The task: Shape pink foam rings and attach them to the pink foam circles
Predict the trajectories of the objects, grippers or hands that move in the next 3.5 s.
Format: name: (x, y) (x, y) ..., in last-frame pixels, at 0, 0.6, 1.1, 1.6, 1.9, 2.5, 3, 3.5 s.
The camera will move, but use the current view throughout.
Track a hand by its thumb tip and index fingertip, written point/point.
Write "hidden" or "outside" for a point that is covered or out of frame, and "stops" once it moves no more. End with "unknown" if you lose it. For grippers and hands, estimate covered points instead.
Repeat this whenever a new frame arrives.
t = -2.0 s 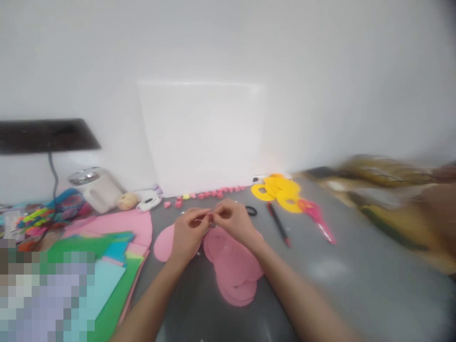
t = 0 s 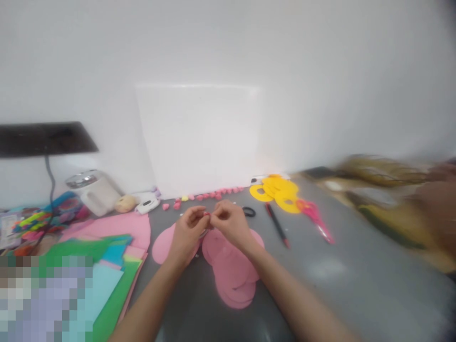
black-handled scissors: (247, 212) (247, 212) (247, 212) (236, 213) (231, 213) (236, 211) (222, 225) (218, 245)
thin white tape roll: hidden hidden hidden (197, 227) (198, 227) (196, 223) (196, 211) (201, 212)
small pink foam piece: (208, 216) (211, 215) (210, 217) (194, 215) (192, 219) (182, 213) (180, 209) (186, 209)
pile of pink foam circles: (232, 267) (232, 267) (232, 267) (232, 267) (232, 267) (235, 256) (234, 263) (234, 263)
left hand: (211, 216)/(207, 211) (212, 217)/(212, 213) (210, 219)/(212, 215) (198, 216)/(200, 212) (193, 219)/(199, 217) (187, 213)/(189, 209) (183, 206)/(182, 205) (188, 207)/(188, 207)
right hand: (213, 218)/(217, 224) (217, 221)/(217, 227) (215, 219)/(216, 226) (232, 211)/(224, 207) (235, 222)/(227, 208) (244, 217)/(240, 210) (220, 231)/(208, 223) (217, 257)/(202, 254)

